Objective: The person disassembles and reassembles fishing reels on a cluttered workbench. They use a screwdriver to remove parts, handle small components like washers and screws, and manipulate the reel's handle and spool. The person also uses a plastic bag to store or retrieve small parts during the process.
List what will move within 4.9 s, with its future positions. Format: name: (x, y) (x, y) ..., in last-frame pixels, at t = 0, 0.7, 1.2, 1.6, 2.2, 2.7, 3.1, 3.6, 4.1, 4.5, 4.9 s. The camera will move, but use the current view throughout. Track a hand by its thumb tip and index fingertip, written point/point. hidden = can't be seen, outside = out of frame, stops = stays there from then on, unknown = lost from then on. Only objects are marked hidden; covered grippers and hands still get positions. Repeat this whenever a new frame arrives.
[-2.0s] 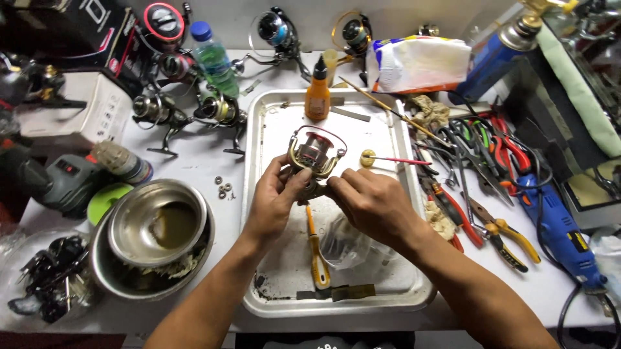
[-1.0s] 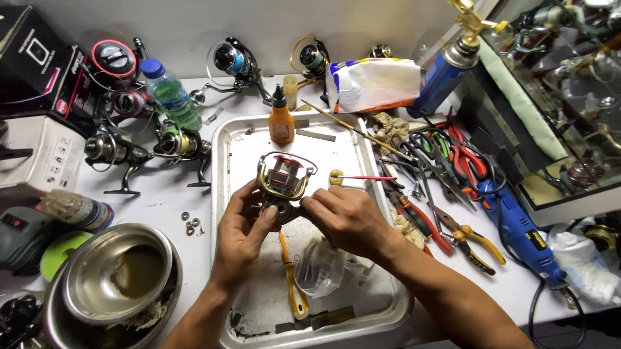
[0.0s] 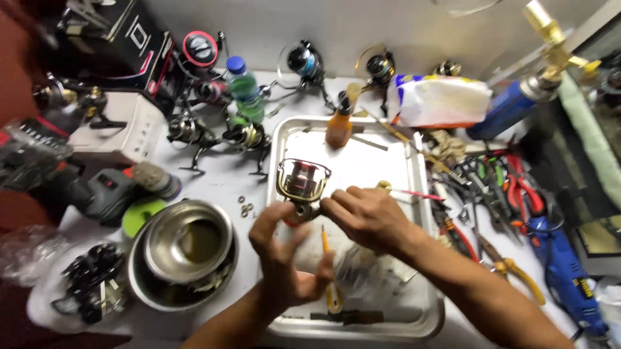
gold and red spinning reel: (302, 189) (207, 188) (202, 179) (211, 179) (230, 193) stops
clear plastic bag: (367, 273) (367, 273) (367, 273) (367, 273) (384, 269) (374, 252) (363, 242) (361, 250) (357, 250) (336, 239) (311, 234)
silver spinning reel body: hidden hidden hidden hidden hidden hidden (383, 247) (383, 262) (384, 264) (387, 261) (392, 258)
purple and silver spool: hidden hidden hidden hidden hidden hidden (346, 246) (343, 246) (345, 249) (355, 255) (348, 256)
reel handle with black knob: hidden hidden hidden hidden hidden (397, 286) (400, 273) (407, 285) (395, 303) (389, 293) (393, 293)
left hand: (327, 256)/(303, 229) (313, 267)/(311, 247) (314, 247)/(315, 234) (305, 231)/(308, 220) (363, 306)/(385, 253) (354, 265)/(364, 230) (346, 235)/(355, 220) (341, 229)/(353, 222) (318, 212)/(330, 212) (297, 197)/(305, 198) (248, 207)/(263, 210)
right hand: (327, 206)/(331, 206) (227, 191)/(241, 179) (224, 191)/(230, 184) (235, 190)/(230, 184) (402, 263)/(392, 234) (416, 249)/(406, 229) (398, 244)/(415, 208) (387, 244)/(386, 233) (408, 236)/(411, 244) (408, 228)/(407, 241) (414, 222)/(411, 233)

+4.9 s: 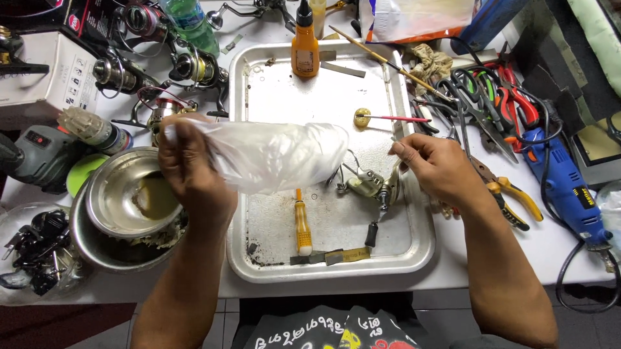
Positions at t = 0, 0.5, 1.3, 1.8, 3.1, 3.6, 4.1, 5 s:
clear plastic bag: (267, 155) (263, 111) (442, 113) (500, 95) stops
silver spinning reel body: (373, 184) (371, 184) (367, 184) (367, 184) (372, 190) (383, 172) (364, 181) (328, 222)
reel handle with black knob: (376, 221) (386, 219) (401, 210) (401, 210) hidden (392, 204) (352, 218) (299, 258)
left hand: (184, 130)/(207, 134) (151, 137)/(170, 144) (302, 160)/(285, 139) (315, 208)/(326, 173) (323, 201)/(316, 154) (325, 206)/(333, 175) (345, 198)/(347, 158) (325, 195)/(352, 189)
right hand: (395, 141)/(394, 156) (392, 148)/(398, 139) (455, 115)/(458, 128) (509, 108)/(587, 60) (360, 210)/(361, 182) (373, 189)/(370, 154) (349, 203)/(360, 164) (368, 207)/(352, 176)

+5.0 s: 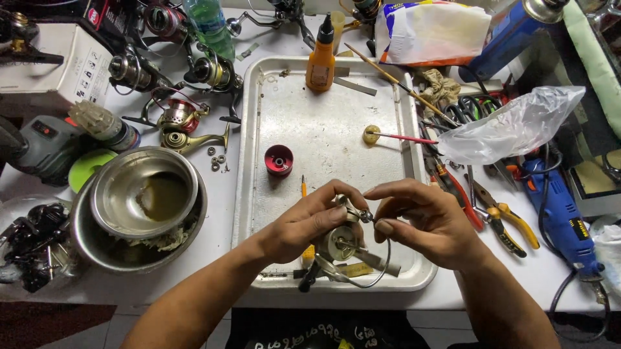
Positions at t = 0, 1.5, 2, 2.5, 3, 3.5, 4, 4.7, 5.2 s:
silver spinning reel body: (342, 238) (323, 200) (327, 203) (324, 202) (324, 204) (325, 202) (327, 204) stops
reel handle with black knob: (311, 273) (296, 243) (298, 246) (299, 245) (297, 247) (298, 245) (300, 247) (309, 263) (313, 262)
left hand: (341, 212)/(366, 207) (291, 215)/(340, 166) (290, 197)/(345, 171) (286, 205)/(340, 166) (283, 210)/(340, 168) (289, 191)/(341, 166) (294, 188)/(345, 169) (337, 213)/(335, 172) (335, 212)/(327, 172)
right hand: (382, 226)/(368, 195) (352, 216)/(343, 208) (350, 219)/(346, 217) (353, 218)/(344, 214) (349, 223)/(342, 222) (348, 216)/(345, 214) (351, 212)/(345, 221) (343, 215)/(345, 219) (345, 213)/(344, 217)

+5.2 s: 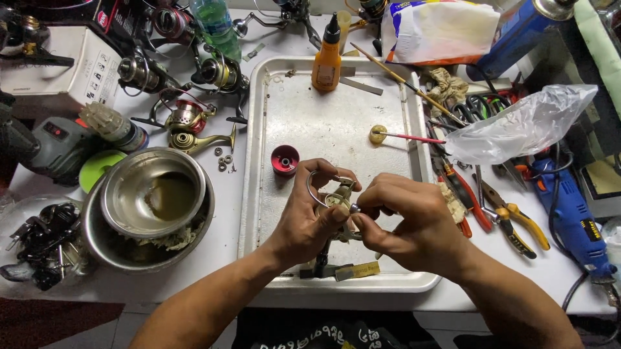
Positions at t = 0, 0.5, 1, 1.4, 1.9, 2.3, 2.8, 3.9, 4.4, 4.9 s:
silver spinning reel body: (337, 208) (336, 226) (337, 232) (339, 237) (339, 236) (342, 242) (341, 223) (340, 212) stops
reel handle with black knob: (321, 262) (305, 265) (304, 268) (302, 267) (304, 268) (304, 270) (304, 252) (306, 233) stops
left hand: (344, 212)/(335, 172) (314, 186)/(350, 181) (323, 180)/(359, 194) (327, 188)/(367, 225) (328, 190)/(360, 200) (328, 187)/(375, 222) (321, 170)/(375, 219) (319, 183)/(372, 224) (322, 184)/(355, 221) (323, 183)/(359, 247)
right hand: (354, 213)/(352, 217) (365, 204)/(358, 203) (348, 208)/(355, 193) (345, 207)/(347, 190) (346, 205)/(348, 193) (338, 214)/(344, 193) (338, 191)/(336, 176) (340, 170)/(331, 166) (337, 176)/(336, 167) (338, 178)/(335, 166)

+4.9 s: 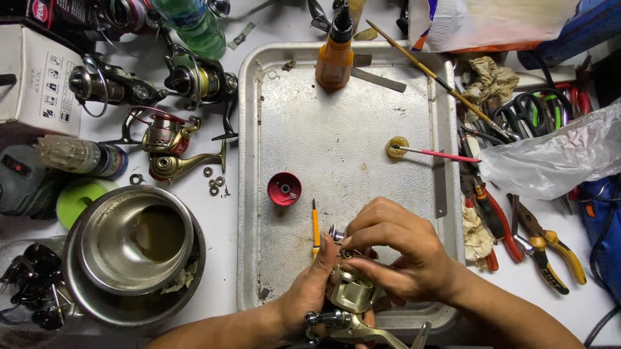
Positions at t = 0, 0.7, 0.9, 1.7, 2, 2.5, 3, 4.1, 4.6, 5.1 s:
silver spinning reel body: (350, 294) (351, 296) (354, 304) (326, 294) (316, 260) (294, 240) (284, 270) (281, 273) (293, 279) (287, 275)
reel handle with black knob: (311, 327) (314, 337) (316, 346) (290, 340) (301, 308) (345, 263) (366, 279) (352, 312) (377, 275) (360, 289)
left hand: (330, 237)/(371, 321) (323, 235)/(379, 268) (320, 246)/(390, 281) (282, 262)/(365, 229) (267, 257)/(314, 198) (330, 274)/(267, 185) (336, 292)/(257, 211) (336, 306)/(267, 214) (340, 319)/(283, 216) (308, 342)/(281, 198)
right hand: (347, 264)/(344, 246) (353, 268)/(339, 253) (354, 281)/(339, 261) (395, 284)/(382, 255) (387, 298)/(385, 232) (327, 286)/(340, 264) (366, 292)/(371, 281) (365, 329)/(376, 323) (400, 273)/(395, 276) (376, 299)/(391, 306)

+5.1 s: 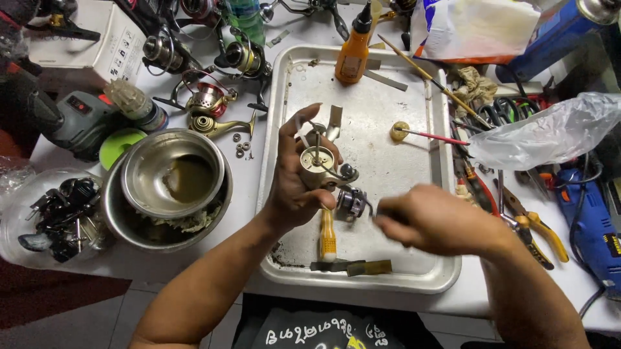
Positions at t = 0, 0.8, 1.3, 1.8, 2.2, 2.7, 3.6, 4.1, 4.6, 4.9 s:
silver spinning reel body: (317, 165) (300, 161) (297, 153) (300, 151) (313, 165) (328, 174) (322, 188) (329, 183) (348, 163) (346, 159)
purple and silver spool: (351, 202) (351, 202) (351, 202) (353, 197) (386, 182) (376, 201) (374, 182) (392, 165) stops
reel handle with black knob: (371, 207) (401, 232) (403, 214) stops
left hand: (332, 212)/(316, 110) (257, 140)/(329, 114) (246, 124)/(326, 112) (249, 124)/(323, 114) (273, 147)/(333, 123) (300, 176)/(340, 131) (269, 180)/(338, 122) (276, 163)/(347, 144) (309, 138)/(347, 134) (311, 134)/(339, 129)
right hand: (383, 220)/(396, 232) (424, 232)/(421, 228) (378, 210)/(368, 179) (347, 216)/(334, 181) (388, 159)/(381, 169) (387, 159)/(359, 185) (359, 200)/(365, 172) (391, 190)/(383, 194) (403, 171)/(391, 178) (402, 169)/(388, 175)

